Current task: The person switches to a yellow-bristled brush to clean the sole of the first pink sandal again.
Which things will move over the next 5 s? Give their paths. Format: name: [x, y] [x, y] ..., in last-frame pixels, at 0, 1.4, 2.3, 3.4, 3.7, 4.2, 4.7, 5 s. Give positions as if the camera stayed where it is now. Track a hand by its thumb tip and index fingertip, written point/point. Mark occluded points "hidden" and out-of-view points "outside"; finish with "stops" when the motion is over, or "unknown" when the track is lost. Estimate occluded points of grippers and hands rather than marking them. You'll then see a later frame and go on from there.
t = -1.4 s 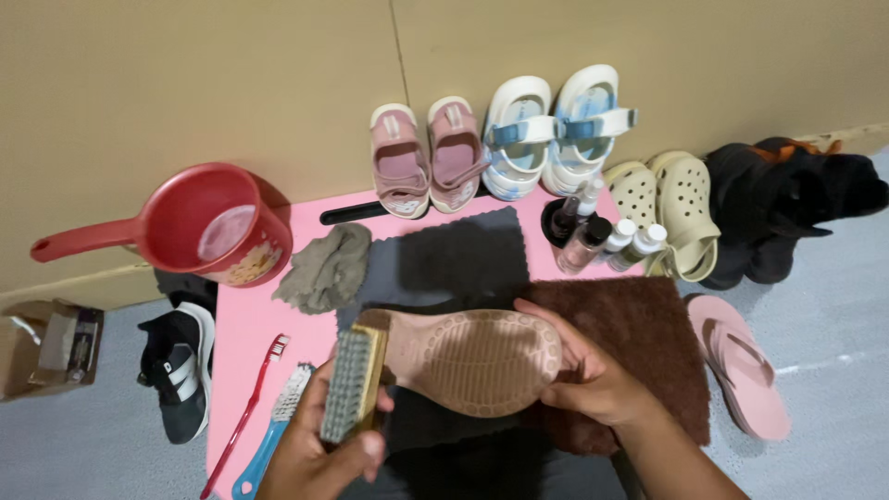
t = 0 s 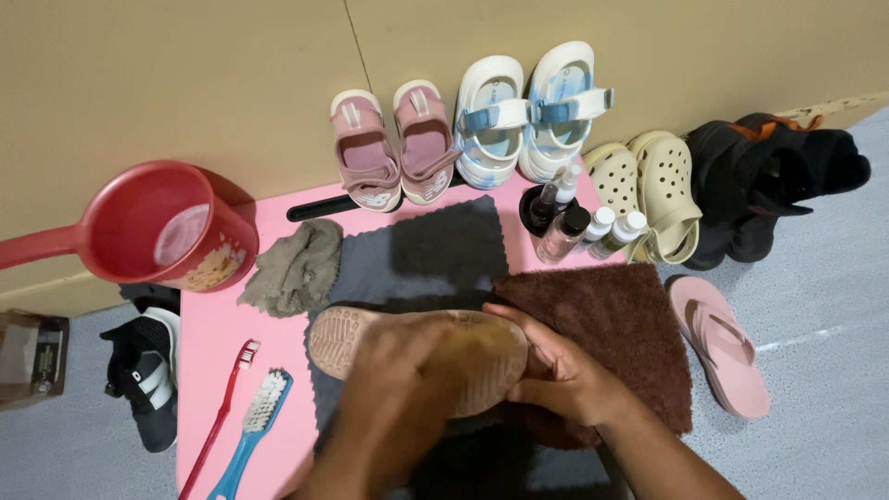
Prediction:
yellow wooden scrub brush: [469, 350] [433, 415] [333, 336] [353, 338] [345, 334] [325, 336] [365, 351] [448, 408]
left hand: [444, 373]/[447, 326] [426, 441]/[455, 403] [332, 363]/[346, 328] [359, 361]/[360, 323] [345, 359]/[351, 317] [324, 365]/[338, 336] [367, 378]/[370, 341] [471, 405]/[469, 390]
right hand: [505, 394]/[486, 308] [495, 395]/[475, 317] [493, 392]/[477, 316] [492, 394]/[476, 320] [491, 394]/[476, 321] [490, 389]/[477, 316] [490, 389]/[475, 316] [489, 393]/[471, 322]

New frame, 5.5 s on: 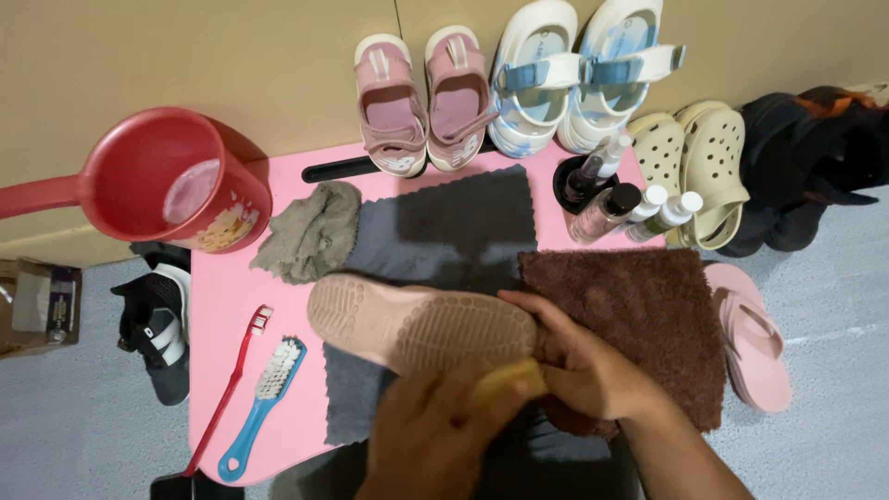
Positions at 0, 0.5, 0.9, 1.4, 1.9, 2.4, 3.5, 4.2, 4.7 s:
pink flip-flop sandal: [422, 328] [425, 333] [433, 339] [433, 338] [434, 341] [424, 327] [424, 315] [429, 343] [408, 343]
yellow wooden scrub brush: [503, 385] [457, 365] [313, 311] [301, 315] [354, 319] [500, 367] [496, 342] [381, 332] [287, 326]
left hand: [489, 405]/[527, 383] [467, 364]/[463, 355] [317, 336]/[321, 302] [301, 336]/[309, 298] [341, 359]/[354, 309] [495, 379]/[530, 367] [503, 362]/[527, 339] [373, 358]/[392, 326] [293, 354]/[294, 313]
right hand: [528, 371]/[500, 297] [517, 373]/[502, 299] [517, 371]/[504, 291] [520, 370]/[505, 291] [518, 368]/[503, 291] [518, 362]/[500, 298] [517, 364]/[499, 291] [511, 371]/[495, 294] [509, 372]/[490, 295]

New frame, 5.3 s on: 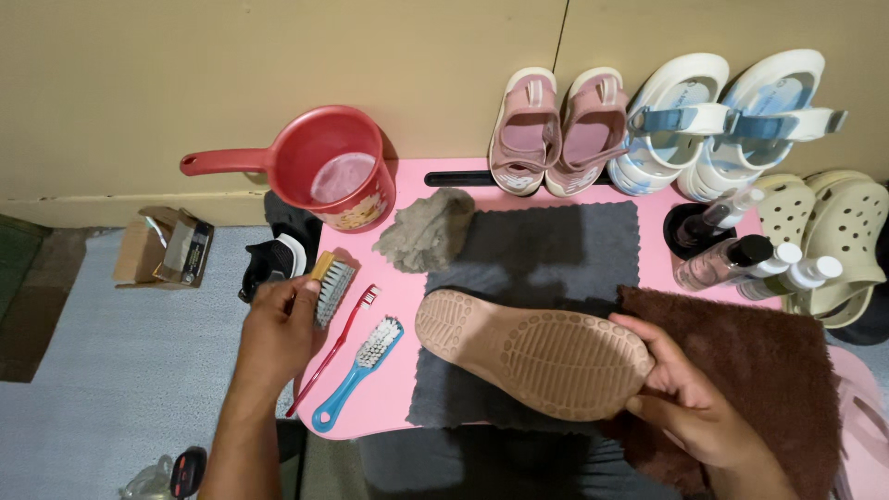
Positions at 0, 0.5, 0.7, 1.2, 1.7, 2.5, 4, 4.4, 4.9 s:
pink flip-flop sandal: [531, 353] [545, 370] [545, 375] [575, 459] [595, 411] [608, 359] [562, 334] stops
blue-handled brush: [358, 372] [358, 372] [358, 372] [358, 372] [358, 372] hidden [360, 369] [350, 350] [301, 159]
crumpled grey rag: [426, 231] [426, 231] [426, 231] [426, 231] [426, 231] [445, 216] [418, 197] stops
left hand: [309, 286]/[312, 279] [328, 287]/[328, 275] [330, 291]/[305, 264] [514, 431]/[533, 388] [549, 395]/[553, 366] [462, 243]/[433, 203] [355, 394]/[344, 365] [334, 371]/[340, 344] [271, 172]/[298, 153]
right hand: [624, 401]/[608, 318] [662, 402]/[621, 314] [671, 404]/[623, 315] [678, 405]/[595, 329] [598, 332]/[602, 263] [605, 418]/[613, 310] [558, 382]/[551, 289] stops

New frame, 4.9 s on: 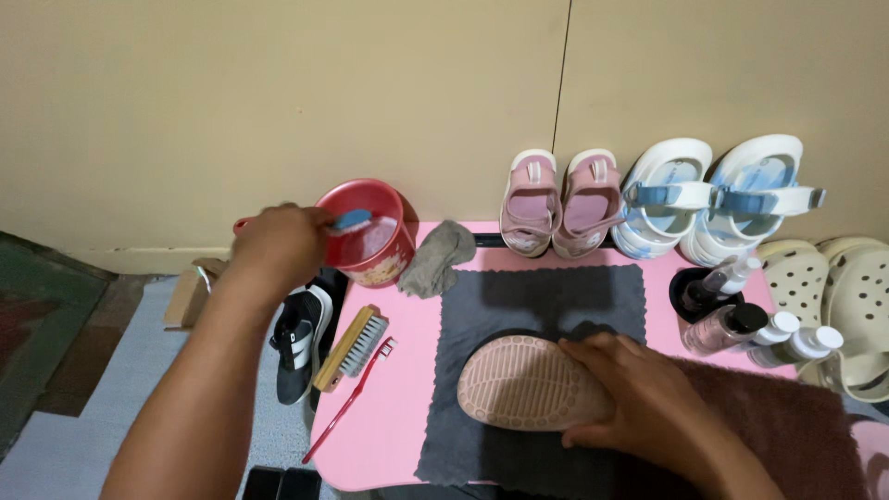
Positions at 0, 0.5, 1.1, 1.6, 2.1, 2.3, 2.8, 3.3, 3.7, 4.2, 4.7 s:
pink flip-flop sandal: [572, 389] [572, 390] [572, 391] [570, 391] [571, 391] [573, 392] [574, 394] [578, 389] [585, 388] [587, 373] [581, 384]
blue-handled brush: [338, 225] hidden hidden [324, 233] [324, 254] [323, 255] [312, 247] [384, 315] [435, 368] [430, 375] [467, 354]
left hand: [311, 236]/[335, 219] [343, 250]/[350, 256] [338, 256]/[340, 258] [315, 254]/[317, 232] [313, 274]/[316, 250] [312, 276]/[315, 253] [303, 276]/[303, 252] [374, 345]/[391, 321] [422, 392]/[429, 356] [417, 393]/[418, 362] [464, 372]/[461, 343]
right hand: [570, 447]/[565, 346] [568, 448]/[563, 345] [568, 445]/[562, 346] [567, 446]/[562, 346] [565, 445]/[563, 346] [565, 444]/[563, 347] [566, 445]/[564, 348] [571, 441]/[564, 342] [598, 430]/[568, 335] [601, 414]/[569, 328] [558, 456]/[575, 336]

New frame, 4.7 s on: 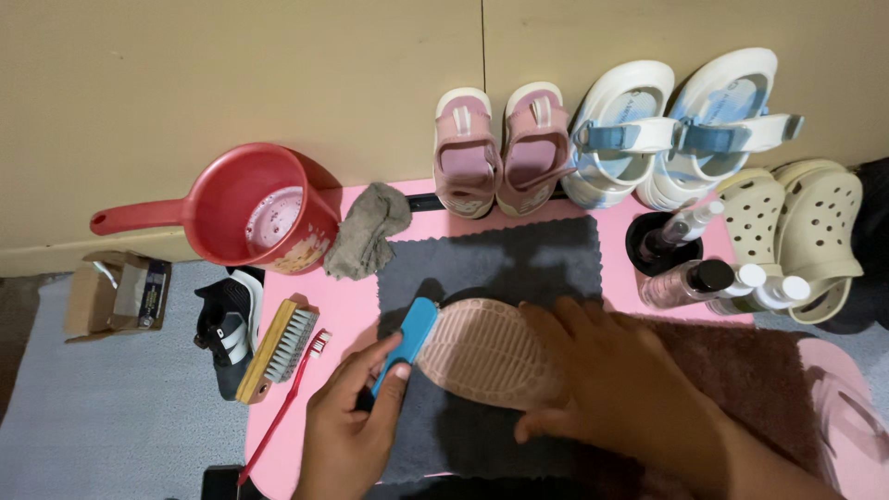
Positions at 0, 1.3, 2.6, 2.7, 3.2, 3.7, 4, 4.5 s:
pink flip-flop sandal: [535, 362] [515, 380] stops
blue-handled brush: [403, 350] [423, 366] [436, 346] [437, 344] [418, 367] [454, 377] [437, 356] [427, 360]
left hand: [401, 371]/[397, 335] [419, 402]/[417, 364] [425, 377]/[430, 345] [426, 376]/[434, 342] [412, 398]/[410, 367] [454, 410]/[449, 375] [439, 389]/[434, 358] [422, 399]/[422, 362]
right hand: [515, 442]/[526, 309] [494, 440]/[510, 346] [498, 436]/[510, 342] [498, 436]/[513, 342] [498, 428]/[504, 324] [494, 424]/[508, 325] stops

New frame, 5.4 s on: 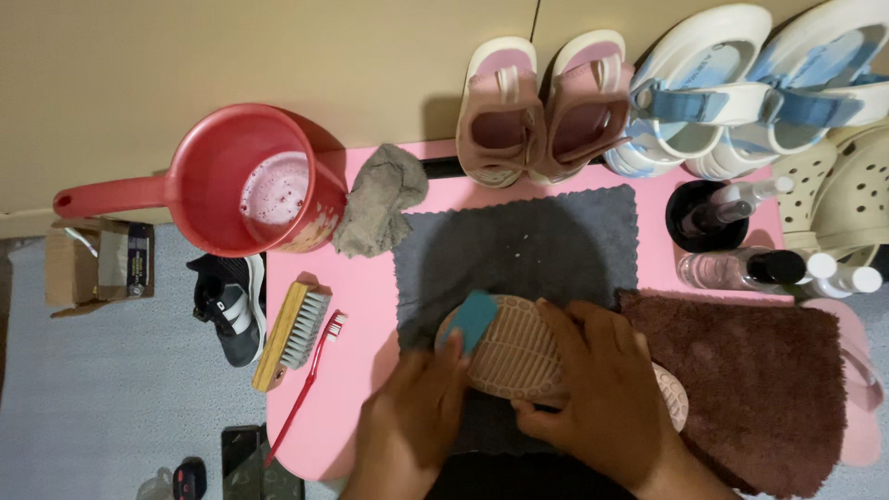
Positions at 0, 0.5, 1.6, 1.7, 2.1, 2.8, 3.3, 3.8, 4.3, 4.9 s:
pink flip-flop sandal: [546, 358] [545, 358] [546, 358] [546, 356] [546, 357] [547, 359] [548, 357] [547, 358] [548, 356] [565, 375]
blue-handled brush: [465, 333] [464, 325] [449, 363] [430, 400] [447, 352] [425, 390] [420, 388] [421, 385] [421, 392] [401, 404]
left hand: [464, 369]/[456, 334] [467, 359]/[459, 325] [449, 399]/[441, 362] [438, 433]/[426, 399] [450, 385]/[442, 354] [430, 421]/[419, 391] [424, 422]/[417, 390] [421, 418]/[417, 384] [424, 425]/[418, 393] [388, 434]/[383, 399]
right hand: [521, 410]/[543, 305] [501, 403]/[541, 307] [500, 405]/[541, 304] [502, 404]/[539, 306] [503, 404]/[539, 305] [501, 405]/[541, 306] [504, 404]/[541, 305] [502, 403]/[541, 305] [503, 402]/[540, 304] [548, 434]/[527, 320]

